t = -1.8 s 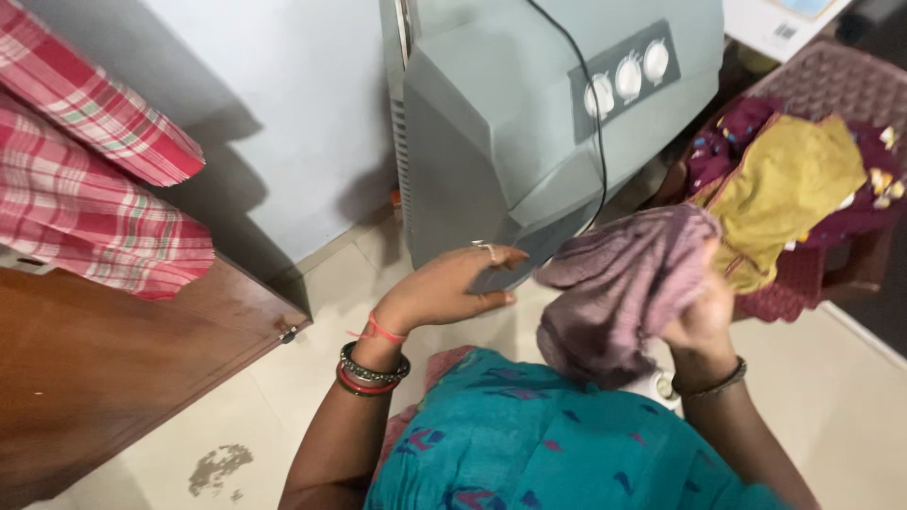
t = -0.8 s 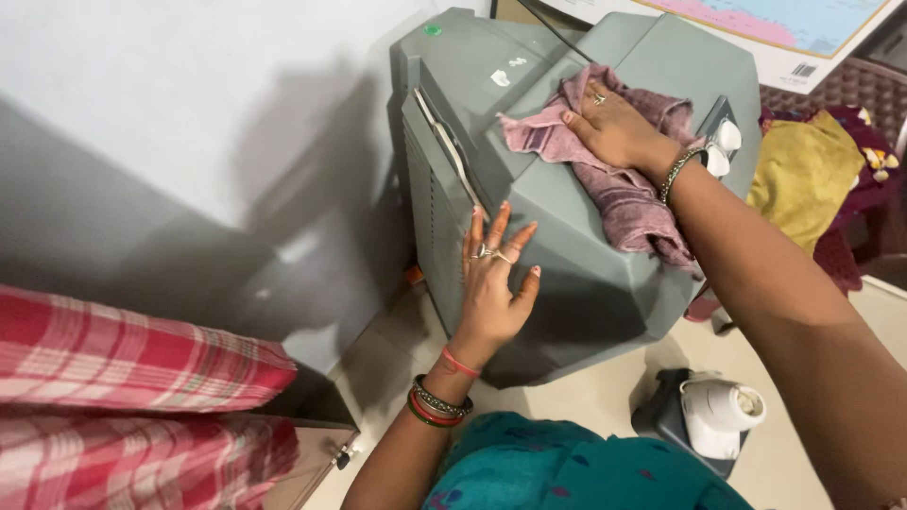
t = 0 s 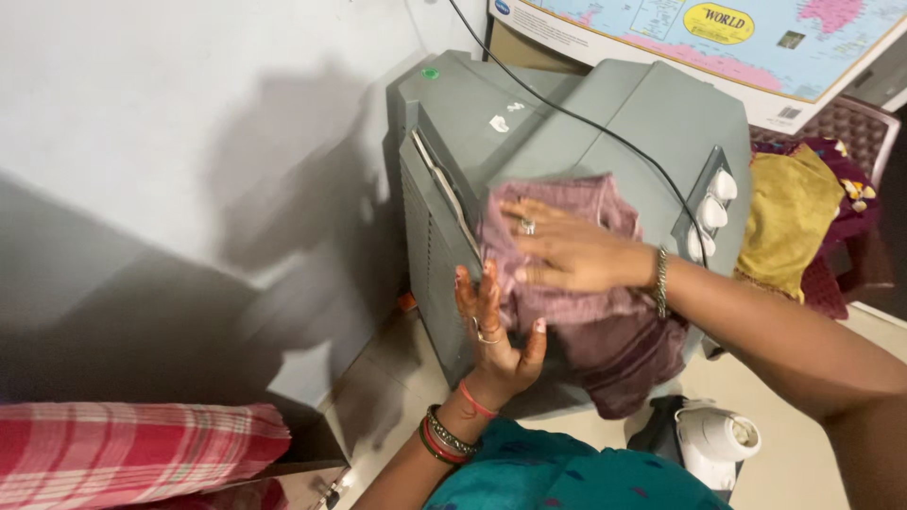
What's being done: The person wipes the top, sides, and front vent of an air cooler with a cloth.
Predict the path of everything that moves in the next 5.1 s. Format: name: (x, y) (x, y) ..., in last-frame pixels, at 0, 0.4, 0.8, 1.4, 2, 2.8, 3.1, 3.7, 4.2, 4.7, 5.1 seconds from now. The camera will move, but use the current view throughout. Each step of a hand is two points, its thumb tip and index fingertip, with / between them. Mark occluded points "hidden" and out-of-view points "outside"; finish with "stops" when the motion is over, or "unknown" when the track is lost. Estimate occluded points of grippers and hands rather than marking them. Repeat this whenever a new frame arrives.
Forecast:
mauve cleaning cloth: (588, 283) (588, 161) (576, 208) (519, 176) (465, 128) (479, 132) (509, 187) (624, 241) (832, 174) (618, 123) (638, 109)
black charging cable: (602, 130) (602, 130) (602, 130) (602, 130) (602, 130) (602, 130) (602, 130) (602, 130) (648, 145) (593, 159) (592, 163)
left hand: (538, 320)/(491, 281) (525, 291)/(493, 247) (524, 280)/(503, 239) (542, 306)/(538, 260) (538, 302)/(539, 252) (534, 292)/(529, 246) (504, 296)/(489, 249) (646, 125)/(677, 98) (647, 238)/(641, 238) (649, 275)/(639, 226) (660, 264)/(646, 199)
right hand: (523, 248)/(512, 218) (544, 107)/(539, 88) (497, 172)/(485, 161) (446, 183)/(414, 154) (411, 118)/(395, 94) (492, 167)/(486, 144) (540, 226)/(510, 217) (655, 292)/(630, 260) (832, 244)/(852, 215) (625, 133)/(606, 113) (624, 140)/(608, 118)

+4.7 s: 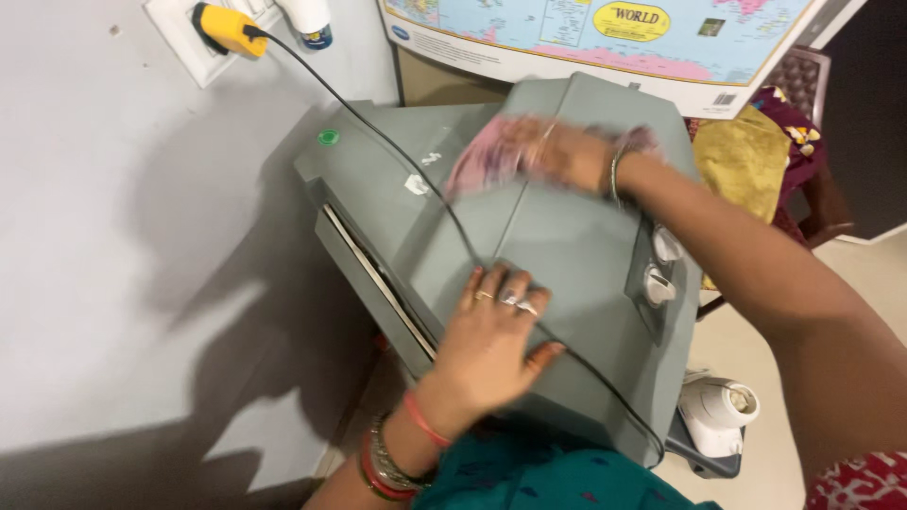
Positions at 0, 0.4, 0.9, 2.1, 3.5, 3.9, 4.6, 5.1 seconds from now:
mauve cleaning cloth: (517, 153) (532, 139) (641, 77) (651, 274) (615, 395) (479, 326) (509, 393) (476, 272)
black charging cable: (468, 244) (482, 228) (482, 228) (482, 228) (482, 228) (482, 228) (482, 228) (386, 288)
left hand: (558, 347)/(541, 292) (568, 330)/(543, 259) (567, 329)/(543, 255) (554, 313)/(541, 246) (565, 307)/(555, 251) (368, 268)/(377, 249) (448, 326)/(487, 301) (419, 338)/(418, 343)
right hand: (526, 164)/(504, 144) (524, 175)/(505, 151) (647, 92)/(642, 70) (628, 330)/(629, 295) (649, 411)/(659, 384) (431, 337)/(400, 301) (563, 379)/(530, 361) (439, 319)/(416, 270)

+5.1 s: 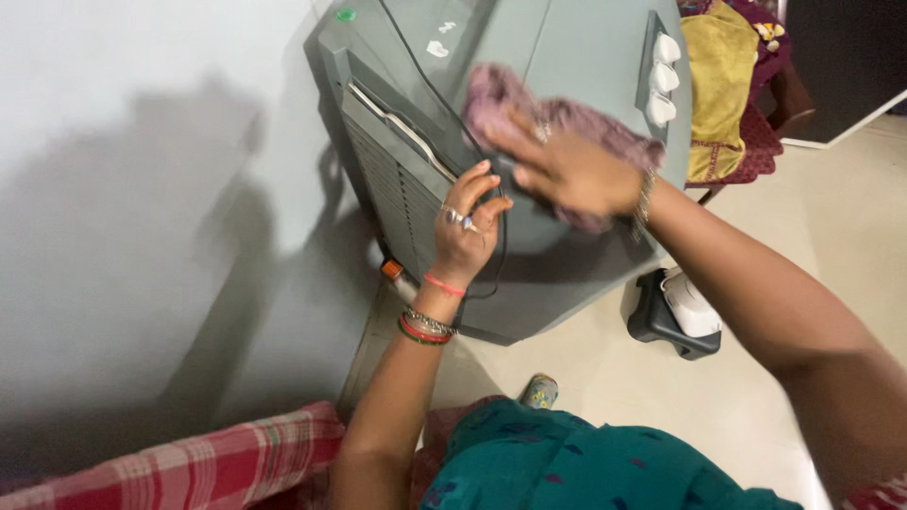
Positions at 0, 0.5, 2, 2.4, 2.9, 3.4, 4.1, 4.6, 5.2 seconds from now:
mauve cleaning cloth: (560, 130) (586, 77) outside (607, 162) (683, 193) (633, 242) (564, 279) (597, 333) (630, 498)
black charging cable: (475, 146) (480, 157) (582, 21) (611, 61) (618, 102) (592, 146) (410, 215) (396, 215) (742, 236)
left hand: (500, 199)/(505, 198) (493, 213)/(496, 201) (570, 166)/(540, 119) (538, 158)/(538, 115) (548, 162)/(572, 126) (566, 180)/(570, 135) (424, 238)/(396, 189) (415, 239)/(400, 211) (710, 216)/(703, 172)
right hand: (521, 179)/(496, 135) (579, 64)/(578, 34) (592, 4)/outside (623, 149)/(612, 99) (689, 184)/(700, 146) (634, 223)/(648, 206) (513, 281)/(485, 250) (563, 333)/(568, 323) outside/(598, 485)

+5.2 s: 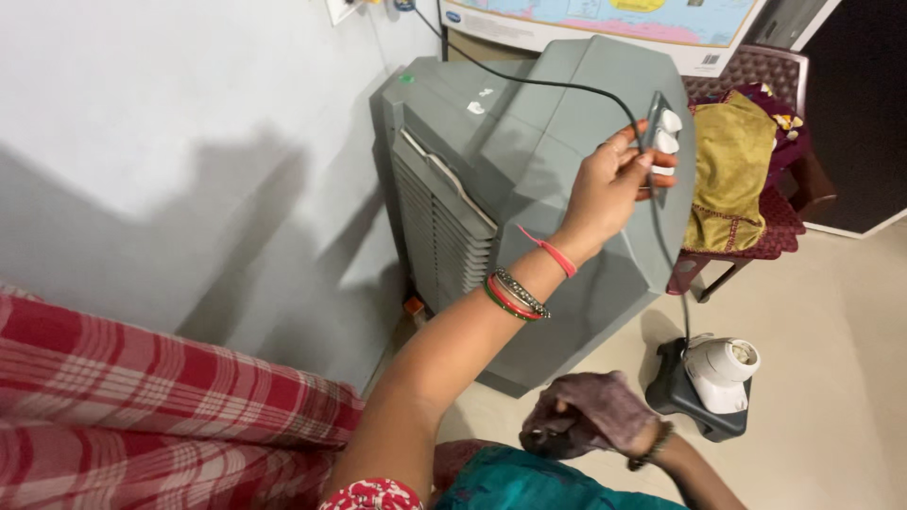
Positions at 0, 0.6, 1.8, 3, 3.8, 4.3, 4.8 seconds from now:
mauve cleaning cloth: (584, 414) (639, 335) (456, 29) (785, 306) (724, 227) outside outside
black charging cable: (631, 116) (676, 108) outside (588, 7) outside outside outside
left hand: (652, 156)/(652, 127) (693, 146)/(698, 113) outside outside outside unknown
right hand: (570, 430)/(557, 401) (649, 352)/(674, 328) outside (800, 255)/(785, 262) (808, 184)/(786, 178) outside unknown

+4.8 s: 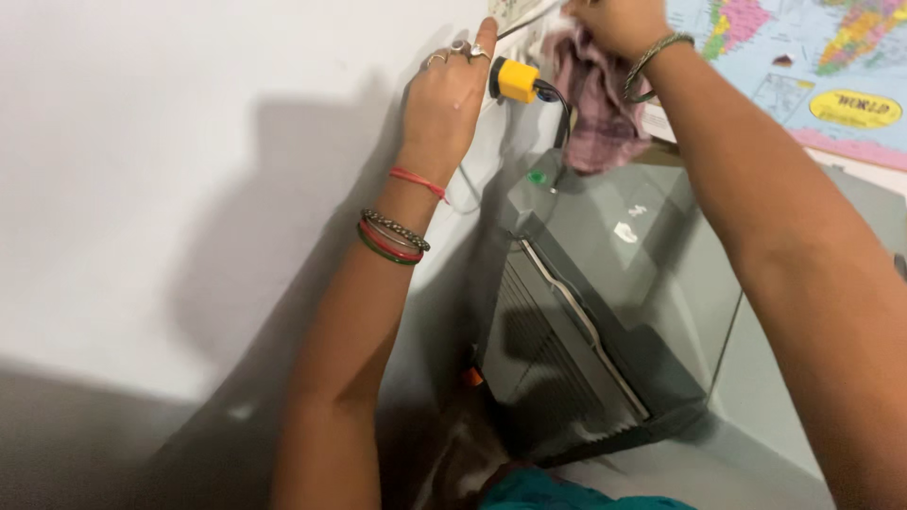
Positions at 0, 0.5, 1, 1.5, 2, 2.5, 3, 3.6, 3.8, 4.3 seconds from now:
mauve cleaning cloth: (612, 181) (566, 140) (658, 112) (568, 213) (633, 205) (566, 211) (620, 187) (621, 204) (630, 195) (595, 389)
black charging cable: (531, 20) (521, 217) (515, 215) (467, 175) (469, 224) stops
left hand: (468, 77)/(486, 22) (485, 59)/(483, 45) (501, 214)/(498, 201) (462, 198)/(457, 189) (550, 276)/(544, 242) (619, 333)/(621, 319) (651, 385)/(627, 315) (652, 398)/(610, 280) (574, 300)/(517, 227) (564, 398)/(571, 368)

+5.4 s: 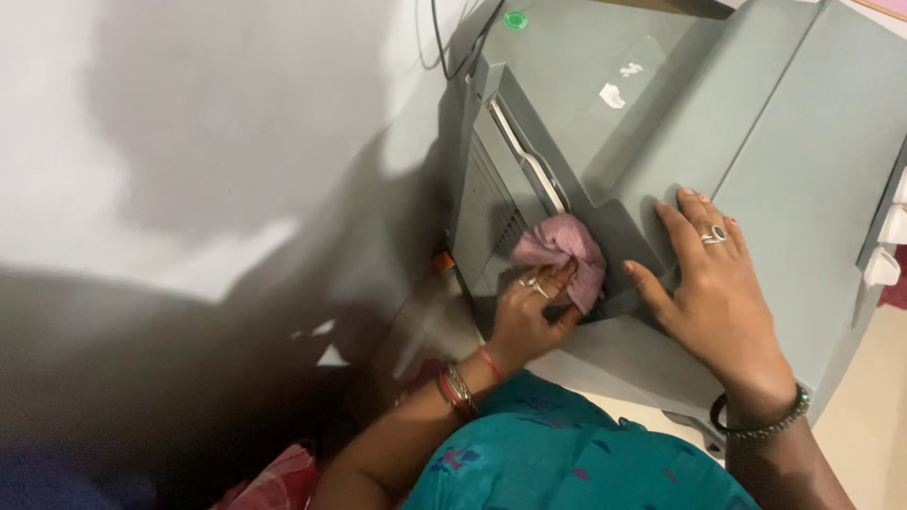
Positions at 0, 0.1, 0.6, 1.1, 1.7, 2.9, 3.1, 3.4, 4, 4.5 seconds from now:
mauve cleaning cloth: (563, 255) (547, 228) (500, 149) (434, 78) (428, 119) (544, 400) (525, 433) outside (520, 468) outside
grey air cooler: (666, 198) (666, 198) (666, 198) (671, 194) (659, 179) (611, 297) stops
left hand: (570, 296)/(569, 257) (554, 264)/(557, 231) (505, 182)/(496, 151) (422, 72)/(430, 56) (412, 107)/(434, 90) (513, 423)/(523, 371) (495, 450)/(508, 414) (488, 506)/(512, 456) (482, 375)/(487, 372) (540, 468)/(563, 433)
right hand: (630, 266)/(664, 204) (627, 265)/(664, 203) (680, 337)/(712, 302) (696, 354)/(769, 340) (827, 359)/(872, 349) (560, 427)/(527, 407) (558, 460)/(535, 457) outside/(553, 497) outside (620, 487)/(576, 468)

